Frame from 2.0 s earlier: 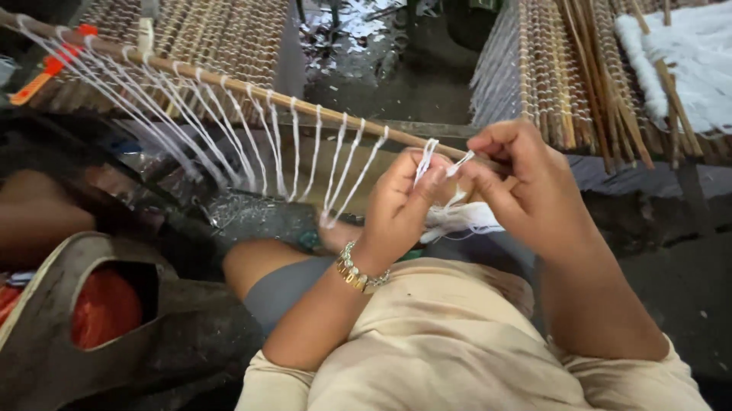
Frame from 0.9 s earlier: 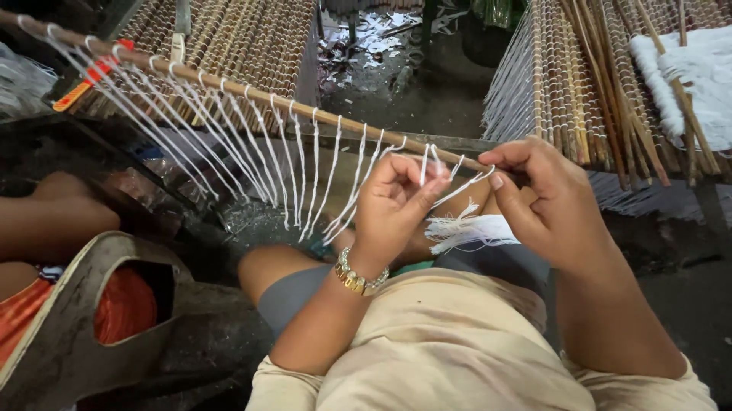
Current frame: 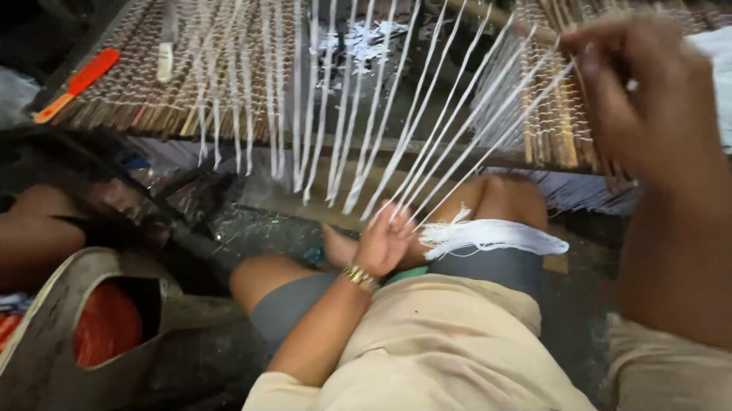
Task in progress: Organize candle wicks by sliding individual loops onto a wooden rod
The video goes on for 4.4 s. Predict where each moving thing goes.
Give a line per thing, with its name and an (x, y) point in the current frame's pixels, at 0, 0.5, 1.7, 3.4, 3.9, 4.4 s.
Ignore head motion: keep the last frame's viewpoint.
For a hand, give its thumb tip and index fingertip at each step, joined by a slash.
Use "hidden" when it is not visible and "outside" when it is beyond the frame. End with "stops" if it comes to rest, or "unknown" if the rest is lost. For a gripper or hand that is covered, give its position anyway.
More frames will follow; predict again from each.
wooden rod strung with wicks: (475, 11) (478, 30) (306, 71) hidden hidden hidden
wooden rod: hidden hidden hidden (596, 90) (543, 132) (506, 161)
bundle of white wicks: (494, 236) (494, 236) (494, 236) (369, 139) (320, 149) (328, 130)
left hand: (388, 205)/(391, 229) (381, 235)/(387, 242) (398, 243)/(400, 246) (362, 123)/(364, 103) (303, 120)/(305, 100) (350, 129)/(335, 105)
right hand: (597, 63)/(574, 46) outside (299, 123)/(301, 114) (616, 187)/(606, 181) unknown

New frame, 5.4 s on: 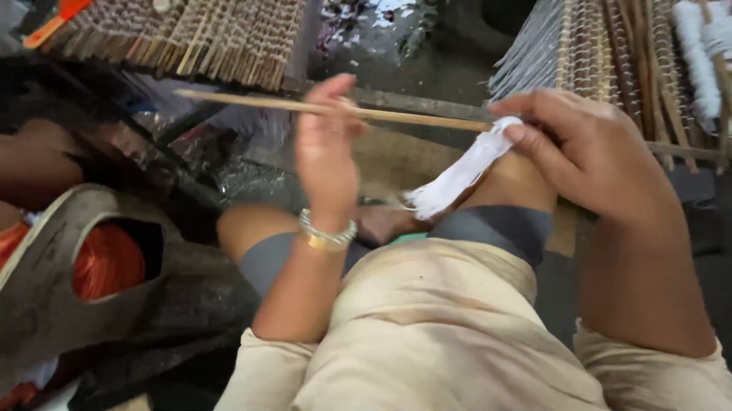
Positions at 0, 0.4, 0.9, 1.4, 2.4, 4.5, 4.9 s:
wooden rod: (349, 112) (334, 92) (343, 103) (341, 107) (341, 120) (422, 38) (317, 101)
bundle of white wicks: (463, 171) (448, 175) (450, 180) (446, 184) (444, 179) (489, 136) (434, 183)
left hand: (350, 114)/(362, 106) (416, 136)/(428, 134) (433, 149)/(445, 147) (390, 136)/(408, 137) (381, 143)/(391, 143) (319, 148)/(327, 161) (407, 120)/(424, 112)
right hand: (504, 136)/(491, 118) (486, 129)/(491, 126) (497, 140)/(487, 133) (466, 143)/(486, 146) (478, 153)/(479, 149) (529, 100)/(534, 92) (482, 138)/(476, 130)

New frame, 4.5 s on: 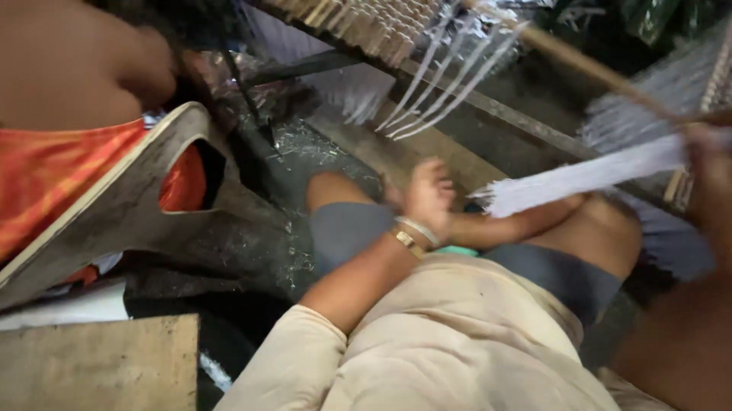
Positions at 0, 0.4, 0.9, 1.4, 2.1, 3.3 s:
wooden rod: (560, 51) (445, 83) (458, 79) (473, 69) (463, 78) (478, 100)
bundle of white wicks: (589, 175) (535, 205) (567, 191) (546, 202) (557, 199) (549, 205)
left hand: (396, 130)/(400, 145) (531, 132)/(549, 130) (564, 183)/(529, 188) (520, 138)/(527, 150) (539, 155)/(546, 158) (528, 158)/(525, 143)
right hand: (656, 151)/(666, 144) (616, 176)/(608, 166) (601, 171)/(597, 164) (613, 168)/(612, 165) (597, 170)/(605, 175) (608, 183)/(615, 184)

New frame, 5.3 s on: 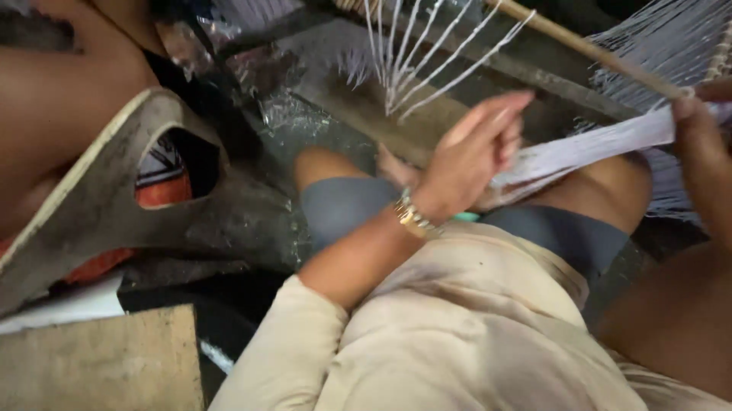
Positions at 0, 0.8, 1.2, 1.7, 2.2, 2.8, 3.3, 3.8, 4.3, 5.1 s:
wooden rod: (520, 14) (437, 46) (439, 38) (442, 30) (443, 27) (434, 23) (447, 35) outside (426, 14) (415, 3)
bundle of white wicks: (595, 145) (574, 157) (575, 165) (573, 156) (566, 163) (573, 162) (551, 150) (626, 144) (584, 153) (564, 158)
left hand: (489, 115)/(504, 110) (570, 139)/(578, 134) (578, 146)/(589, 141) (569, 143)/(578, 139) (546, 124)/(553, 126) (517, 93)/(520, 121) (438, 63)/(447, 75) (377, 177)/(386, 173) (561, 108)/(580, 95) (540, 109)/(554, 118)
right hand: (678, 104)/(686, 96) (633, 128)/(633, 125) (615, 136)/(617, 125) (620, 132)/(614, 123) (631, 133)/(620, 125) (615, 137)/(606, 132) (626, 123)/(626, 121) outside (669, 121)/(633, 111) (626, 127)/(629, 124)

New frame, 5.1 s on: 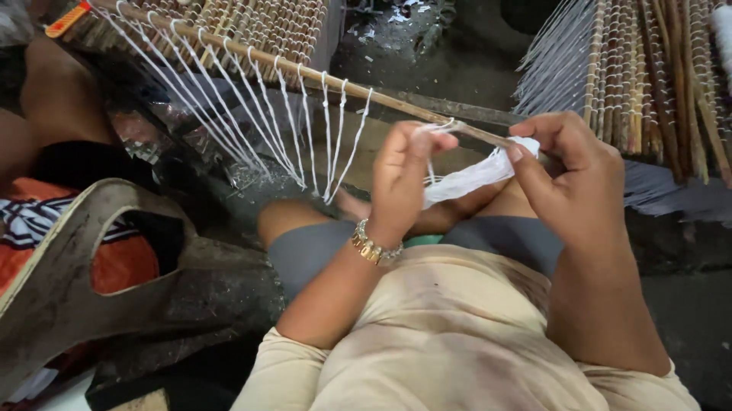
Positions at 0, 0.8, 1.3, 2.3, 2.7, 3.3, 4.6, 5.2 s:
wooden rod: (315, 76) (310, 74) (308, 80) (349, 78) outside (340, 104) (375, 108) (383, 110)
bundle of white wicks: (475, 177) (480, 180) (483, 182) (475, 164) (520, 135) (494, 192) (521, 184) (527, 186)
left hand: (440, 141)/(457, 145) (439, 150)/(443, 135) (413, 129)/(424, 144) (360, 172)/(372, 196) (392, 230)/(386, 234) (393, 146)/(411, 106) (262, 125)/(257, 86) (238, 121)/(236, 86)
right hand: (515, 143)/(516, 140) (538, 144)/(514, 133) (518, 147)/(518, 146) (533, 90)/(539, 89) (588, 64)/(595, 61) (541, 143)/(547, 143) (577, 150)/(580, 142) (583, 153)/(582, 145)

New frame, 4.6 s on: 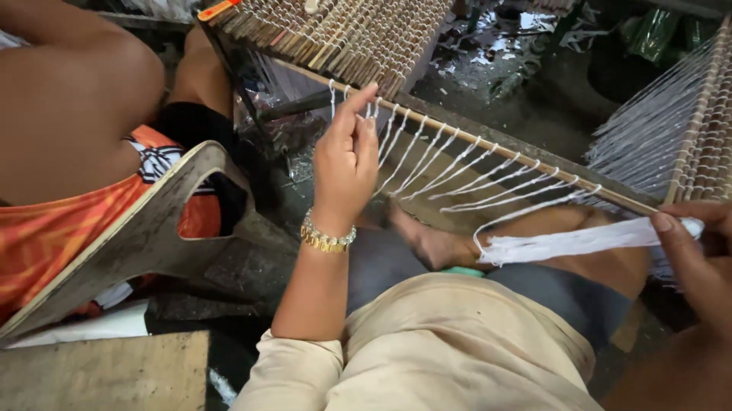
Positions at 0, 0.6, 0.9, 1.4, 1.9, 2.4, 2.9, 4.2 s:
wooden rod: (457, 134) (462, 138) (465, 136) (460, 131) (431, 107) (411, 99) (402, 103) (404, 101)
bundle of white wicks: (589, 240) (593, 244) (596, 244) (592, 242) (586, 220) (565, 224) (554, 222) (580, 212)
left hand: (368, 122)/(375, 88) (344, 115)/(352, 85) (334, 108)/(340, 79) (395, 134)/(411, 104) (578, 225)/(594, 206) (531, 196)/(548, 201) (532, 200)/(536, 201) (555, 219)/(553, 216)
right hand: (661, 219)/(665, 212) (665, 224)/(665, 217) (670, 225)/(665, 218) (668, 225)/(670, 219) (653, 203)/(628, 195) (606, 209)/(599, 198) (588, 207)/(583, 198) (574, 199)/(585, 186)

